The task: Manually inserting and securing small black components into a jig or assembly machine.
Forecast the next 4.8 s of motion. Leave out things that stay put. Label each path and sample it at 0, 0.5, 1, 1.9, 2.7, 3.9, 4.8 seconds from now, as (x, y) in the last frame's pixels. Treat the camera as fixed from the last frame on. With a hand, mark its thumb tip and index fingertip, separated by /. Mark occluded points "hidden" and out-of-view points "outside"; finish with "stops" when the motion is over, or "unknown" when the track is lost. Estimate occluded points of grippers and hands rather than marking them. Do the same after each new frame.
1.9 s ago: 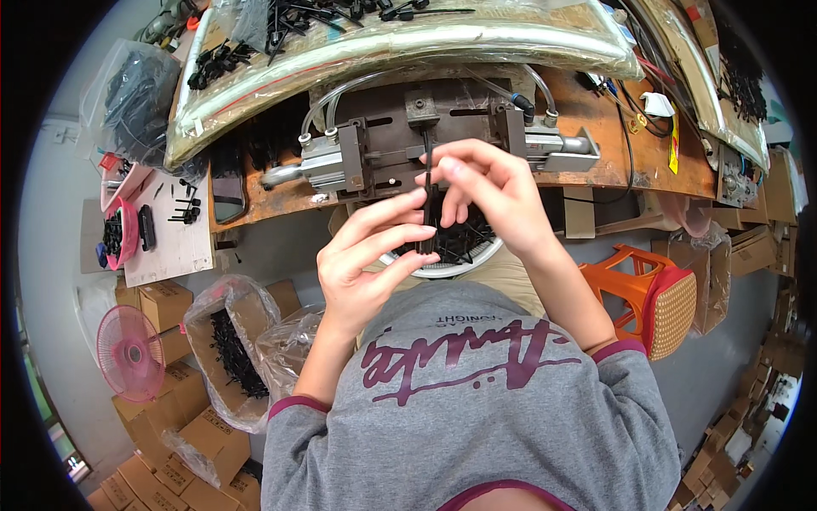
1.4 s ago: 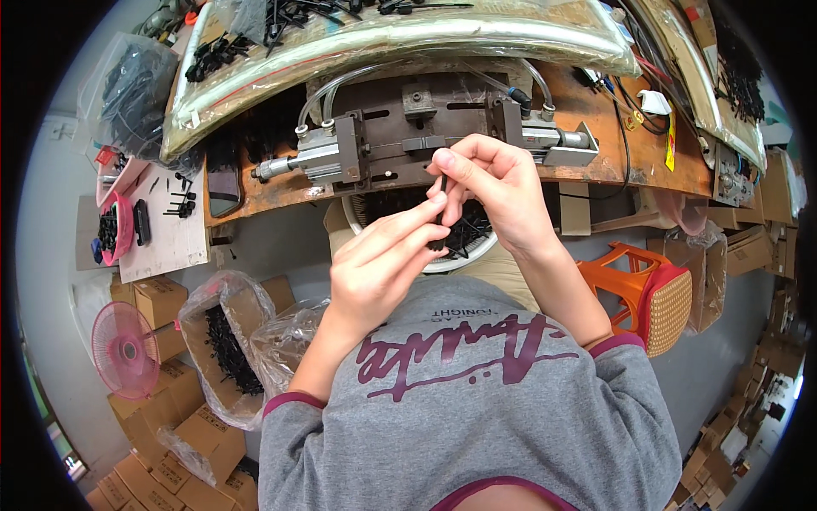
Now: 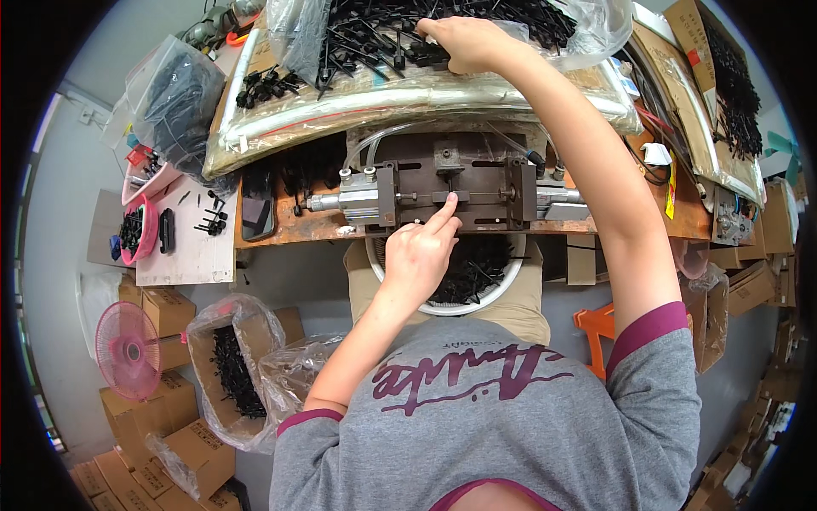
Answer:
black plastic stem with cap: hidden hidden hidden (473, 200) (448, 194) hidden hidden
black plastic stem with cap: hidden hidden hidden (517, 167) (539, 168) (451, 199) (448, 192)
black plastic stem with cap: hidden hidden hidden hidden (511, 151) (508, 166) (542, 180)
left hand: (450, 241)/(452, 226) (453, 248)/(454, 233) (467, 292)/(463, 255) (451, 245)/(450, 210) (453, 241)/(452, 225) stops
right hand: (456, 53)/(423, 30) (462, 57)/(447, 33) (484, 29)/(490, 19) (519, 147)/(499, 139) (544, 162)/(548, 144) (527, 178)/(533, 158) (543, 182)/(525, 180)

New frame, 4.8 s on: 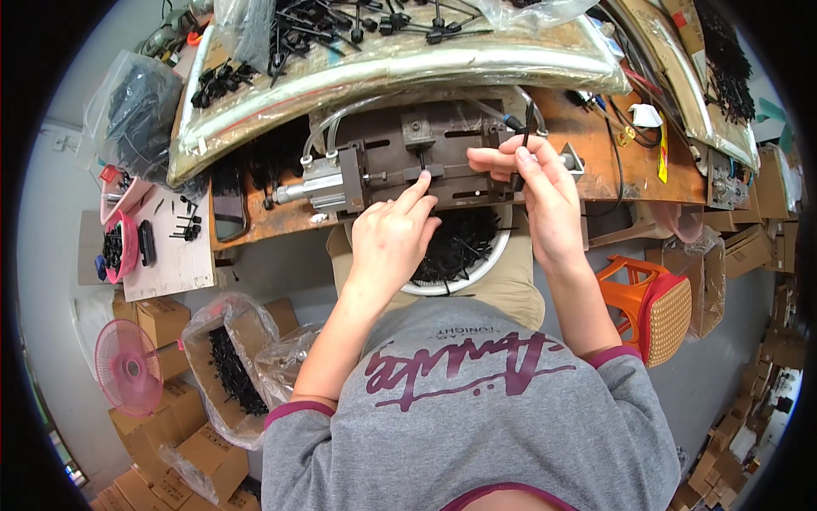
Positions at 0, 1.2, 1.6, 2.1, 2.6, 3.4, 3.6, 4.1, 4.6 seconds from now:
black plastic stem with cap: (523, 147) (423, 163) (424, 164) (423, 177) hidden hidden hidden hidden hidden
black plastic stem with cap: hidden hidden hidden hidden (440, 197) (424, 169) (424, 169) hidden hidden
black plastic stem with cap: hidden hidden hidden hidden (456, 191) (488, 201) (481, 204) (429, 180) (424, 170)
right hand: (524, 149)/(504, 148) (456, 22)/(446, 10) (461, 32)/(452, 18) (501, 5)/outside (474, 180)/(452, 159) (504, 193)/(481, 168) (496, 197)/(480, 175) (482, 203)/(467, 176) (484, 197)/(472, 172)

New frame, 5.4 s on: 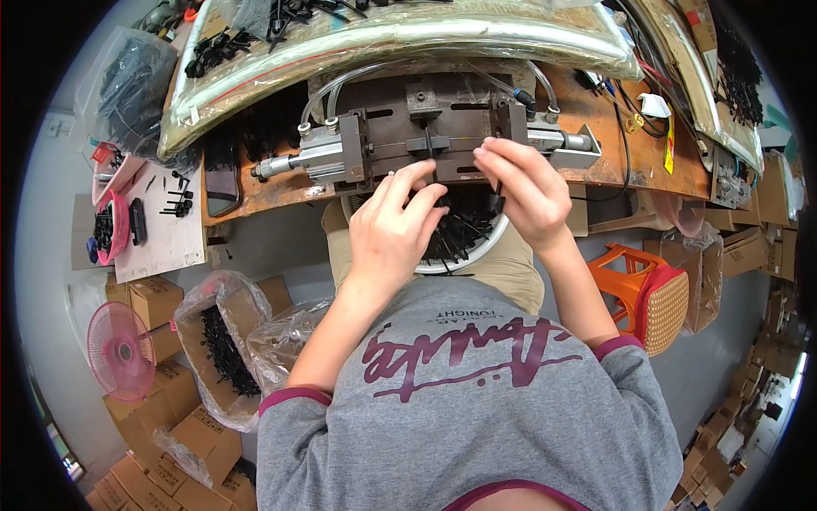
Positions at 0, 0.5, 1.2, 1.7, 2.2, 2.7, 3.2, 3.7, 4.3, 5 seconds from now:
black plastic stem with cap: (430, 156) (427, 140) hidden hidden hidden hidden hidden hidden hidden hidden
black plastic stem with cap: (498, 192) (502, 160) (427, 145) (425, 142) (429, 154) hidden hidden hidden hidden hidden
black plastic stem with cap: hidden hidden hidden hidden hidden (449, 163) (426, 139) hidden hidden hidden
black plastic stem with cap: hidden hidden hidden hidden (441, 6) (379, 104) (372, 128) (357, 139) (347, 171) (381, 185)
left hand: (439, 210)/(437, 190) (432, 195)/(434, 176) outside outside (439, 14)/(440, 4) (390, 144)/(385, 112) (387, 177)/(380, 145) (375, 179)/(364, 150) (371, 227)/(360, 203) (394, 231)/(390, 205)
right hand: (485, 173)/(483, 148) (471, 198)/(497, 161) (438, 198)/(441, 186) (434, 193)/(441, 190) (449, 90)/(463, 49) (444, 191)/(453, 169) (432, 192)/(433, 179) (397, 124)/(412, 109) (256, 25)/outside outside

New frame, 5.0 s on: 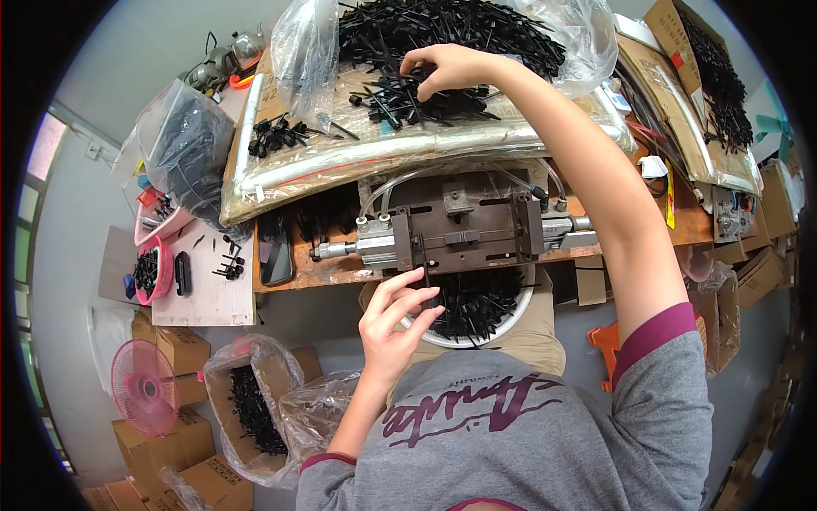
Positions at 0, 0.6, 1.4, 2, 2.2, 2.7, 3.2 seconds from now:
black plastic stem with cap: (425, 272) (465, 254) (457, 236) (459, 233) (465, 239) hidden hidden
black plastic stem with cap: hidden hidden hidden (547, 165) (514, 192) (456, 239) (461, 233)
black plastic stem with cap: hidden hidden hidden (582, 182) (539, 271) (530, 267) (522, 236)
left hand: (435, 310)/(433, 290) (471, 301)/(472, 282) (463, 281)/(464, 266) (468, 278)/(467, 262) (479, 277)/(475, 250) (465, 285)/(462, 268) (468, 279)/(467, 263)
right hand: (421, 101)/(403, 68) (452, 106)/(462, 93) (513, 62)/(514, 57) (538, 171)/(545, 150) (516, 251)/(509, 232) (510, 255)/(502, 242) (507, 267)/(515, 232)

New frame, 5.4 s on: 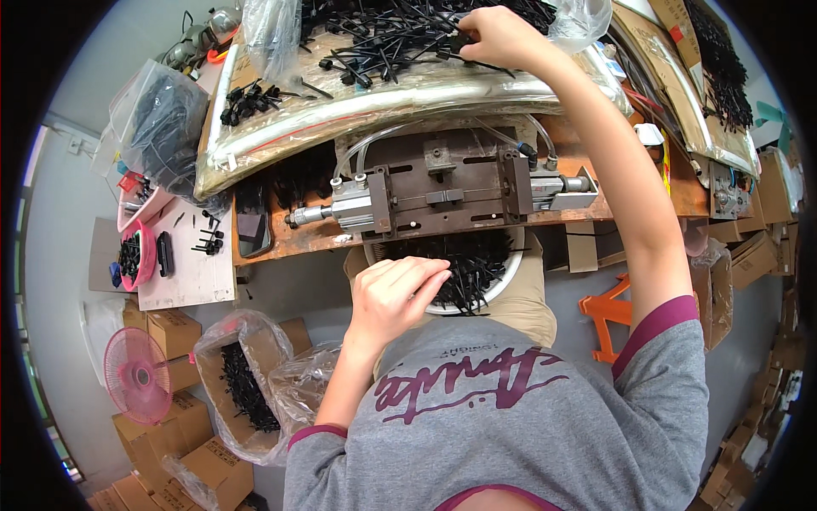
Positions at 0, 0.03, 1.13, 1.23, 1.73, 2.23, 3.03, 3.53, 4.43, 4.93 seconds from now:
black plastic stem with cap: hidden hidden (474, 198) (474, 198) (469, 197) (448, 214) (446, 196) hidden hidden hidden
black plastic stem with cap: hidden hidden hidden hidden hidden hidden (495, 195) (461, 209) hidden hidden
black plastic stem with cap: hidden hidden hidden hidden hidden hidden hidden hidden (477, 246) (444, 199)
black plastic stem with cap: hidden hidden hidden hidden (559, 92) (574, 136) (524, 176) (493, 200) (515, 205) (506, 213)
left hand: (441, 273)/(442, 265) (442, 273)/(443, 265) (453, 227)/(454, 206) (453, 214)/(457, 195) (481, 231)/(477, 214) (453, 258)/(459, 238) (447, 240)/(450, 222) (469, 268)/(468, 242) (469, 303)/(465, 277) (450, 247)/(448, 231)
right hand: (469, 53)/(470, 37) (466, 51)/(473, 36) outside/(492, 3) (492, 27)/(494, 24) (524, 101)/(526, 88) (537, 140)/(536, 121) (504, 225)/(496, 203) (495, 209)/(487, 199) (486, 211)/(471, 222) (497, 217)/(480, 200)

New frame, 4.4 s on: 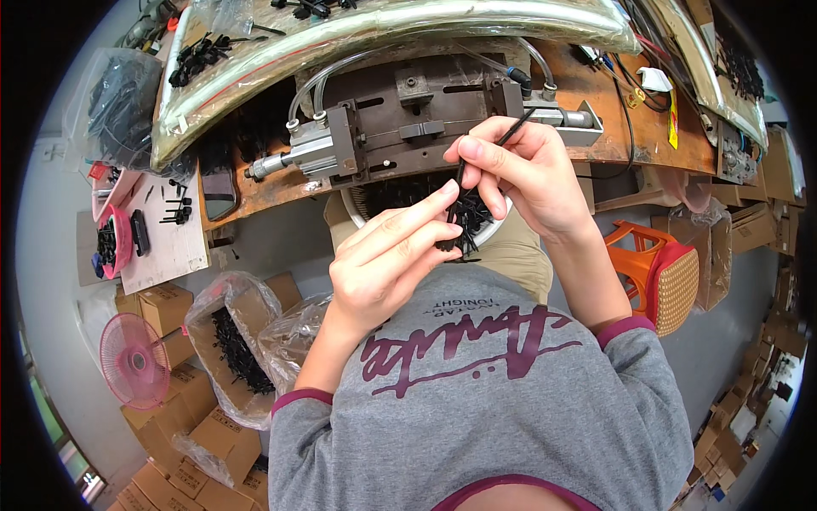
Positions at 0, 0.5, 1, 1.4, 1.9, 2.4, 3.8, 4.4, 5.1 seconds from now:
black plastic stem with cap: (458, 185) (421, 133) (421, 123) (423, 136) hidden hidden hidden hidden hidden
black plastic stem with cap: (507, 135) (496, 146) (484, 150) (467, 155) (421, 128) (422, 123) hidden hidden hidden
black plastic stem with cap: hidden hidden hidden hidden hidden hidden (477, 117) (491, 138) (462, 168)
black plastic stem with cap: hidden hidden hidden hidden hidden hidden (511, 124) (494, 156) (487, 147)
left hand: (453, 253)/(447, 223) (431, 188)/(429, 169) (431, 179)/(429, 160) (464, 209)/(467, 181) (426, 184)/(426, 166) (430, 182)/(428, 163) (430, 182)/(430, 162) (440, 186)/(441, 155) (457, 239)/(460, 207)
right hand: (470, 142)/(452, 156) (486, 151)/(464, 132) (481, 160)/(474, 164) (463, 154)/(463, 163) outside outside (481, 127)/(486, 119) (480, 138)/(484, 146) (483, 128)/(457, 133)

